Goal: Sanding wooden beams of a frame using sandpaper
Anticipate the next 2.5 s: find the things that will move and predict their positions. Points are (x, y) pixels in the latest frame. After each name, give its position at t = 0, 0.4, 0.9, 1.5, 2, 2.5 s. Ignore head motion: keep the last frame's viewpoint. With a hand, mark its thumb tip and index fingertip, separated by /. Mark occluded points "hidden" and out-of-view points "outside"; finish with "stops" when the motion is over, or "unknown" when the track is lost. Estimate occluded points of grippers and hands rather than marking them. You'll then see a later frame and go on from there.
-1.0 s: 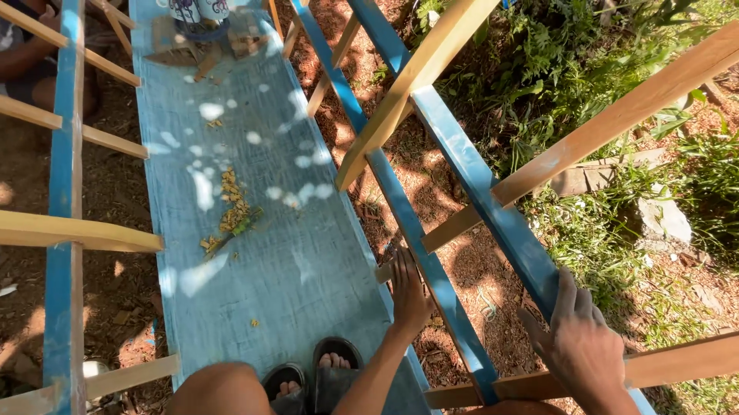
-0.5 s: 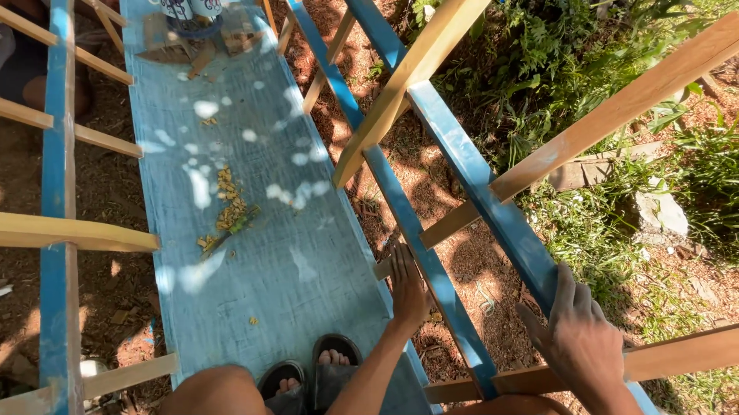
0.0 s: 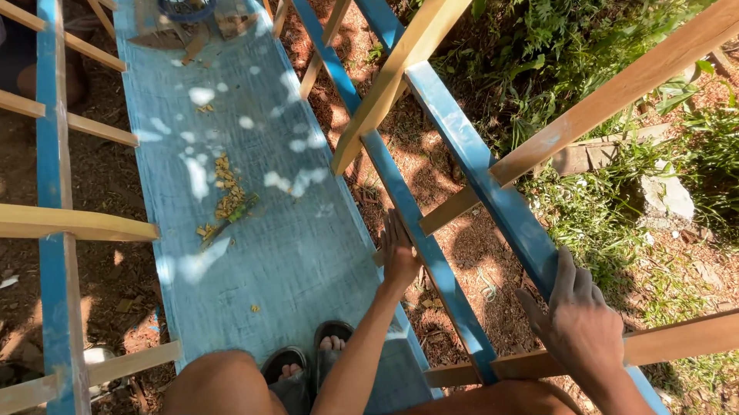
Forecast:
small piece of sandpaper: (401, 242) (399, 242) (399, 242) (407, 260) (401, 244) (397, 240)
left hand: (425, 255)/(396, 218) (424, 259)/(409, 249) (426, 254)/(399, 213) (437, 272)/(402, 233) (425, 257)/(397, 217) (427, 248)/(396, 213)

